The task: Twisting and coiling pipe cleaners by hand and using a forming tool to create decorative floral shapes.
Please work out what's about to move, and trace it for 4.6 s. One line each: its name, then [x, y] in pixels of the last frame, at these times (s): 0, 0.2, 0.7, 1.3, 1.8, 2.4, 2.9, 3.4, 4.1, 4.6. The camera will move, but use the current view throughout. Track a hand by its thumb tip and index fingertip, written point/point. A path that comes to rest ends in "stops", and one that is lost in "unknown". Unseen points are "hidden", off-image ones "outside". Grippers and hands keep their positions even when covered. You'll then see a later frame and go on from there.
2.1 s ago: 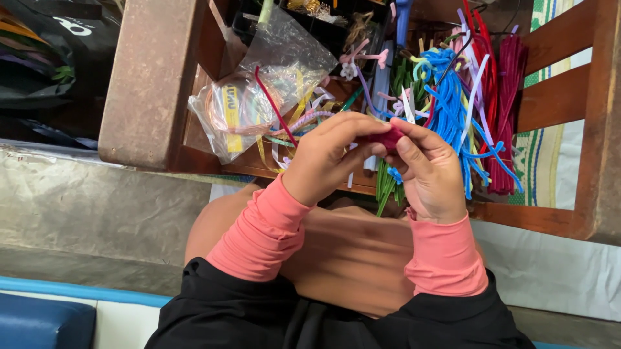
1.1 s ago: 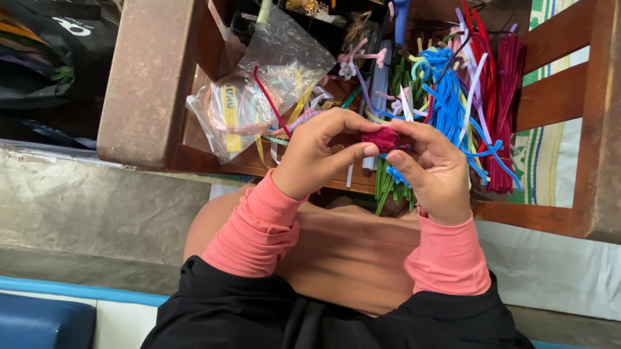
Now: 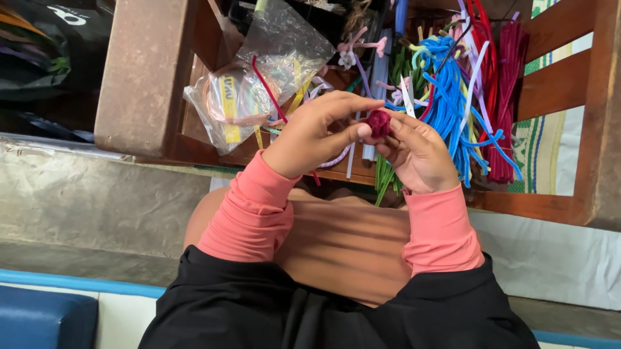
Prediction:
dark red pipe cleaner rose: [378, 123] [377, 123] [378, 130] [375, 132] [370, 122] [370, 98] [363, 102] [357, 106] stops
translucent glue stick: [350, 161] [350, 161] [350, 161] [350, 161] [350, 161] [350, 161] [350, 161] [350, 161] [346, 154] [395, 157]
left hand: [366, 123]/[378, 102] [374, 128]/[383, 105] [378, 134]/[387, 114] [374, 136]/[381, 122] [373, 128]/[378, 110] [366, 97]/[374, 87] [368, 104]/[361, 99] [352, 69]/[345, 70] [333, 85]/[330, 80] [344, 102]/[332, 110]
right hand: [394, 121]/[380, 109] [393, 123]/[383, 108] [396, 126]/[386, 118] [402, 118]/[385, 116] [425, 106]/[419, 100] [427, 108]/[424, 102] [439, 82]/[435, 80] [425, 92]/[420, 93] [348, 129]/[360, 139] [398, 136]/[393, 149]

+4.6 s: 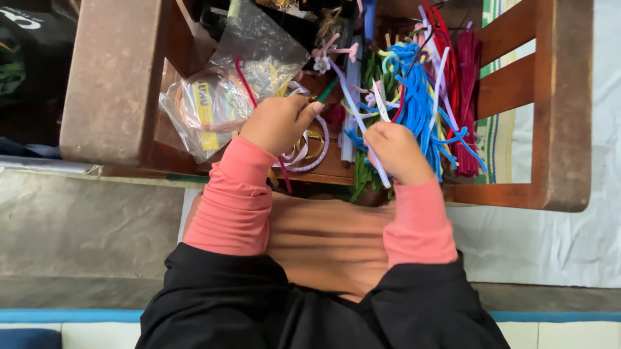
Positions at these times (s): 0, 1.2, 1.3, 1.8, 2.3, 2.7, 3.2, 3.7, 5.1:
translucent glue stick: [371, 150] [296, 15] [295, 13] [289, 15] [313, 26] [378, 80] [396, 85] [392, 87] [389, 98]
green pipe cleaner: hidden hidden hidden hidden [454, 148] [379, 96] [386, 91] [381, 92] hidden
left hand: [318, 106]/[306, 114] [293, 42]/[296, 25] [292, 43]/[294, 26] [288, 36]/[289, 22] [307, 48]/[305, 32] [362, 98]/[367, 81] [376, 97]/[380, 89] [374, 92]/[378, 88] [374, 101]/[375, 107]
right hand: [369, 135]/[366, 148] [372, 64]/[372, 63] [367, 65]/[368, 67] [404, 33]/[401, 33] [538, 72]/[513, 89] [389, 102]/[388, 98] [391, 97]/[391, 87] [382, 101]/[382, 90] [381, 116]/[380, 122]

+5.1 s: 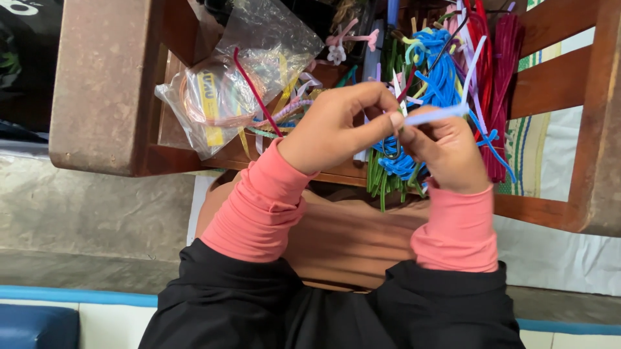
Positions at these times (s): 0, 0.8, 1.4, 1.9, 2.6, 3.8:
translucent glue stick: [412, 119] [390, 117] [396, 120] [395, 119] [395, 119] [370, 95]
green pipe cleaner: hidden [382, 121] [393, 121] [391, 119] [388, 119] [410, 99]
left hand: [394, 118]/[395, 124] [370, 121]/[371, 114] [384, 125]/[383, 114] [381, 123]/[380, 111] [378, 124]/[378, 112] [353, 109]/[353, 100]
right hand: [402, 128]/[400, 134] [385, 132]/[393, 142] [399, 134]/[396, 118] [399, 130]/[396, 116] [395, 131]/[393, 116] [419, 101]/[414, 98]

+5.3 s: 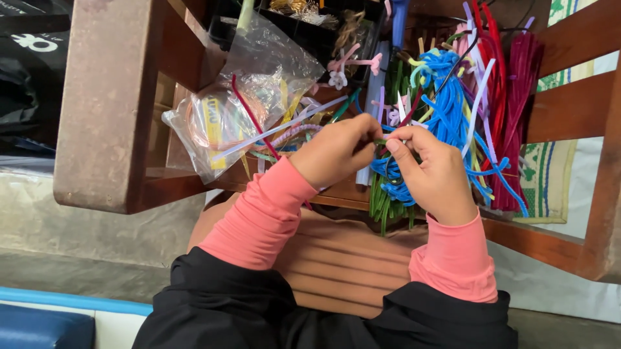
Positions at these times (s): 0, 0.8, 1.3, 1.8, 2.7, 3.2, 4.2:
green pipe cleaner: [381, 141] [378, 136] [404, 123] [432, 117] [395, 148] [394, 149] [393, 154]
teal pen-like forming tool: [344, 107] [344, 107] [347, 99] [392, 86] [408, 147] [420, 182] [404, 158]
left hand: [373, 148]/[374, 138] [369, 128]/[368, 128] [330, 111]/[329, 106] [375, 103]/[383, 83] [384, 147]/[390, 138] [396, 172]/[398, 170] [379, 152]/[374, 147]
right hand: [394, 140]/[389, 140] [391, 142]/[381, 136] [417, 125]/[414, 125] [444, 119]/[434, 121] [401, 152]/[391, 160] [408, 176]/[402, 176] [402, 163]/[402, 162]

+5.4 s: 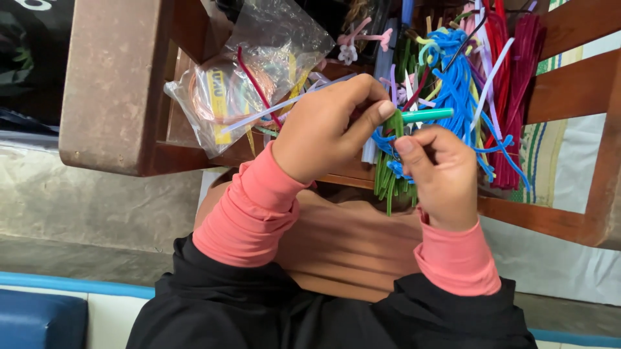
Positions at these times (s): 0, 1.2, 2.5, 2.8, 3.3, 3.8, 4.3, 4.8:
green pipe cleaner: [397, 123] [390, 164] [391, 169] [404, 111] [415, 122] stops
teal pen-like forming tool: [415, 116] [405, 171] [407, 174] [420, 107] [430, 119] [435, 119] [433, 118] [430, 126]
left hand: [386, 110]/[381, 108] [384, 152]/[377, 145] [385, 157]/[378, 150] [388, 99]/[388, 93] [395, 110]/[396, 109] [399, 111]/[399, 111] [397, 110]/[398, 110] [393, 117]/[386, 111]
right hand: [401, 145]/[407, 150] [407, 139]/[413, 146] [409, 150]/[412, 156] [410, 123]/[406, 136] [413, 137]/[415, 114] [404, 133]/[409, 117] [405, 133]/[408, 119] [443, 120]/[448, 111]

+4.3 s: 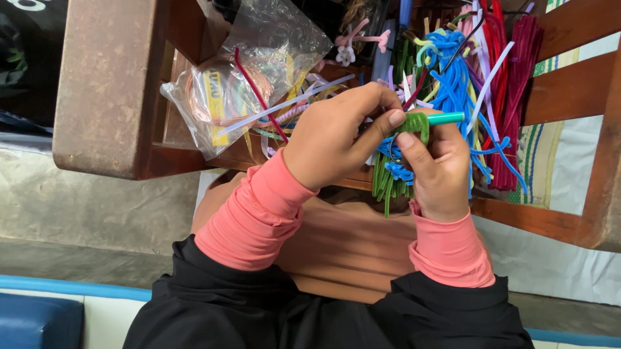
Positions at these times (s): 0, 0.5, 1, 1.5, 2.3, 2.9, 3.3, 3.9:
green pipe cleaner: [416, 123] [414, 127] [413, 119] [414, 118] [393, 163] [408, 114] [403, 120] [403, 123]
teal pen-like forming tool: [433, 119] [430, 127] [432, 118] [432, 117] [408, 169] [429, 112] [425, 119] [423, 123]
left hand: [397, 111]/[398, 111] [393, 118]/[385, 112] [386, 114]/[381, 106] [387, 112]/[383, 103] [381, 150]/[373, 141] [391, 100]/[387, 91] [386, 107]/[382, 97] [384, 111]/[379, 105]
right hand: [405, 134]/[408, 120] [442, 121]/[447, 112] [439, 132]/[429, 121] [426, 134]/[420, 125] [418, 152]/[416, 152] [431, 123]/[431, 111] [417, 130]/[411, 119] [416, 134]/[413, 124]

